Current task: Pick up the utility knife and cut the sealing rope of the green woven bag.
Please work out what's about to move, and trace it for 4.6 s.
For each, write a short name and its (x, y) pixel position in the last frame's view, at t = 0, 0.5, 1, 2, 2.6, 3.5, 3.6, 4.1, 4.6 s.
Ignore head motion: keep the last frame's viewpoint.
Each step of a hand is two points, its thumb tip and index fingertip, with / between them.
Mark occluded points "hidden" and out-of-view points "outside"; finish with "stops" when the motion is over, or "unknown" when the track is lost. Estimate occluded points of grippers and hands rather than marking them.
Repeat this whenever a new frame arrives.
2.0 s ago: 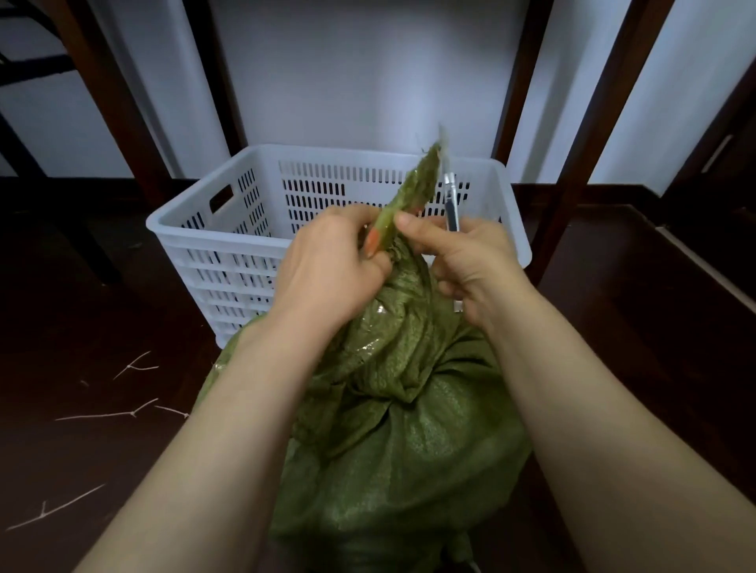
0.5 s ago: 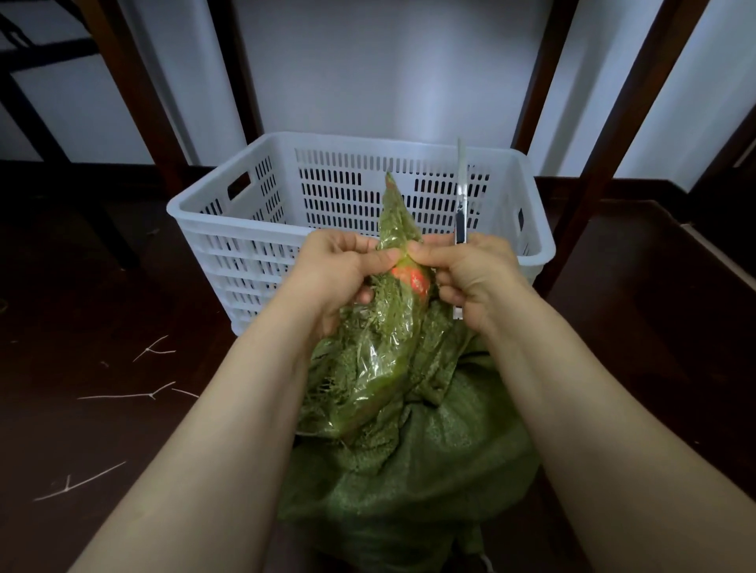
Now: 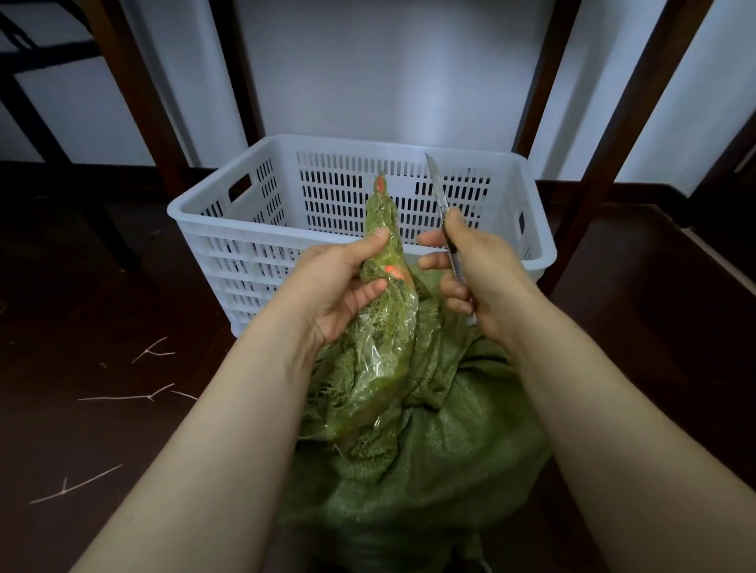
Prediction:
utility knife: (449, 232) (420, 239) (391, 261) (428, 226) (408, 252) (406, 247) (407, 249) (456, 215) (496, 218)
left hand: (391, 235)/(394, 244) (355, 232)/(357, 230) (344, 230)/(345, 222) (374, 234)/(372, 233) (368, 239)/(363, 232) (378, 246)/(376, 243) (378, 247)/(376, 242) (431, 257)/(404, 236) (405, 276)/(413, 237)
right hand: (440, 215)/(418, 242) (425, 236)/(423, 274) (402, 268)/(418, 292) (428, 239)/(410, 249) (407, 260)/(416, 276) (404, 251)/(410, 259) (401, 254)/(406, 274) (415, 235)/(418, 247) (457, 219)/(461, 235)

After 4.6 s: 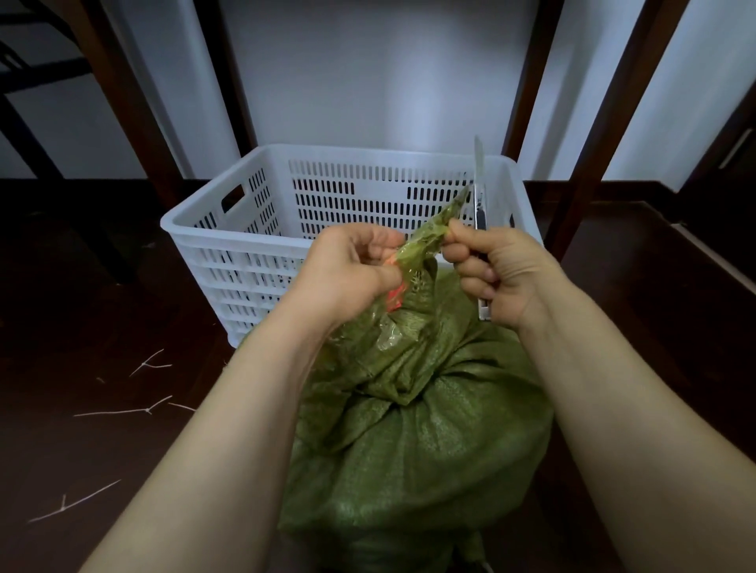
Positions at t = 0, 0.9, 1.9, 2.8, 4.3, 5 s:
utility knife: (481, 222) (441, 228) (431, 221) (433, 228) (441, 234) (450, 211)
left hand: (394, 281)/(402, 243) (360, 250)/(358, 251) (389, 248)/(383, 261) (378, 245)/(378, 253) (355, 270)/(355, 261) (384, 241)/(391, 216)
right hand: (443, 224)/(447, 239) (398, 252)/(395, 244) (396, 251)/(405, 254) (390, 259)/(401, 250) (404, 272)/(412, 272) (394, 229)/(403, 241)

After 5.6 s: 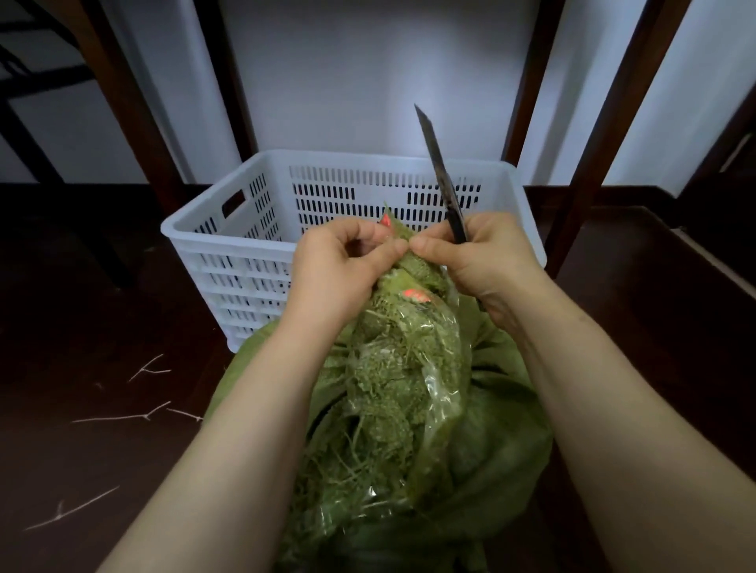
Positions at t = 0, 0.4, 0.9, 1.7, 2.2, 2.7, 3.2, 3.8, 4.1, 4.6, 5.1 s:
utility knife: (452, 210) (474, 224) (445, 215) (467, 218) (469, 190) (452, 206) (418, 254) (389, 248) (387, 245) (407, 213) (451, 229)
green woven bag: (399, 411) (398, 415) (393, 406) (396, 404) (399, 399) stops
left hand: (409, 243)/(396, 242) (365, 262)/(363, 265) (383, 247)/(380, 225) (371, 233)/(381, 230) (374, 201)/(432, 218) (396, 232)/(416, 242) (349, 248)/(347, 230) (358, 246)/(359, 242) (357, 240)/(360, 240) (383, 259)/(392, 245) (393, 249)/(395, 257)
right hand: (406, 245)/(416, 245) (423, 241)/(441, 245) (403, 237)/(414, 245) (410, 225)/(404, 230) (405, 213)/(410, 208) (409, 198)/(407, 223) (407, 269)/(409, 280) (382, 253)/(385, 283) (387, 244)/(384, 274) (406, 212)/(398, 241) (393, 239)/(403, 232)

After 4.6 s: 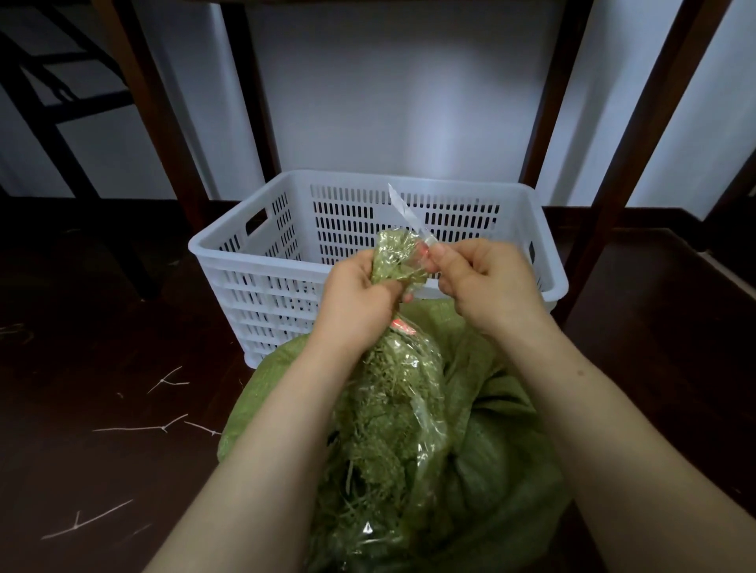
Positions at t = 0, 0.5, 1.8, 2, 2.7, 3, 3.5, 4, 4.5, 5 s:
utility knife: (430, 241) (473, 258) (481, 260) (502, 244) (485, 249) (499, 250) (488, 243) (488, 247) (478, 272) (478, 271)
left hand: (404, 285)/(414, 271) (414, 275)/(416, 284) (392, 268)/(398, 262) (425, 233)/(422, 260) (433, 278)/(421, 288) (379, 261)/(383, 266) (419, 264)/(401, 260) (422, 288)/(442, 229) (433, 314)/(411, 311) (447, 327)/(438, 303)
right hand: (428, 240)/(420, 268) (416, 266)/(425, 259) (441, 247)/(435, 255) (466, 227)/(465, 233) (440, 252)/(458, 264) (454, 252)/(478, 259) (442, 238)/(458, 258) (440, 238)/(452, 260) (436, 272)/(436, 286) (439, 279)/(447, 284)

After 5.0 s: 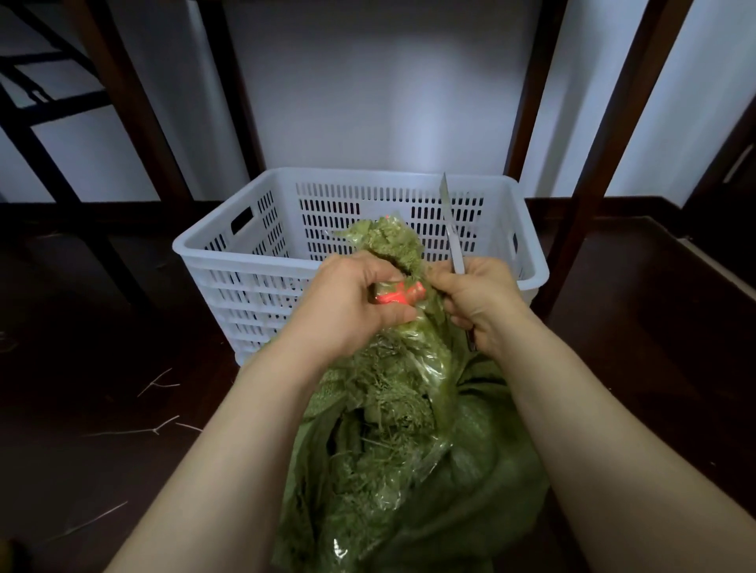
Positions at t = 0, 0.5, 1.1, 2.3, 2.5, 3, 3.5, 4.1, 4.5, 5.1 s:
utility knife: (458, 260) (448, 254) (460, 243) (455, 251) (470, 247) (437, 256) (465, 253) (451, 242) (426, 251) (446, 249)
green woven bag: (404, 416) (403, 415) (403, 416) (402, 417) (402, 415) (395, 419) (401, 423) (404, 426) (396, 429) (397, 427)
left hand: (428, 315)/(419, 292) (405, 302)/(400, 257) (431, 288)/(401, 281) (436, 294)/(367, 240) (391, 303)/(381, 289) (394, 227)/(378, 262) (375, 281)/(385, 264) (409, 275)/(409, 206) (420, 330)/(378, 297) (378, 299)/(376, 268)
right hand: (421, 270)/(429, 274) (400, 257)/(409, 277) (411, 246)/(421, 262) (417, 255)/(427, 266) (435, 235)/(433, 258) (403, 253)/(416, 277) (423, 257)/(429, 263) (408, 255)/(413, 251) (392, 277)/(396, 273) (416, 226)/(408, 262)

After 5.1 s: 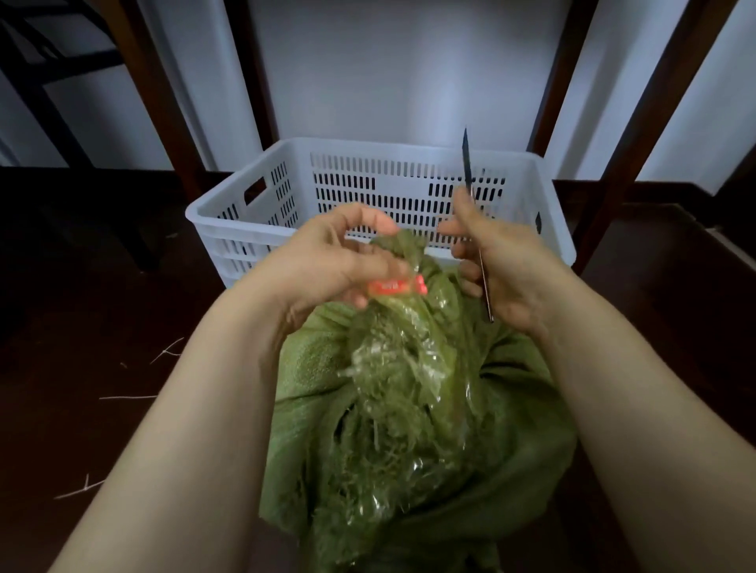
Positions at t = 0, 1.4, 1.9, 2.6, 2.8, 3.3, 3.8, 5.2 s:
utility knife: (475, 222) (499, 255) (466, 263) (453, 264) (446, 265) (464, 277) (522, 251) (537, 217)
green woven bag: (416, 404) (438, 391) (447, 391) (435, 384) (438, 388) (433, 388) (440, 389) (438, 391)
left hand: (401, 271)/(400, 239) (420, 292)/(404, 222) (443, 286)/(432, 213) (433, 289)/(424, 207) (447, 295)/(435, 209) (402, 296)/(411, 188) (397, 290)/(433, 170) (508, 280)/(437, 235)
right hand: (445, 195)/(432, 235) (484, 262)/(486, 267) (472, 253)/(470, 264) (461, 258)/(469, 271) (454, 262)/(453, 267) (459, 264)/(471, 280) (473, 268)/(480, 243) (492, 212)/(493, 215)

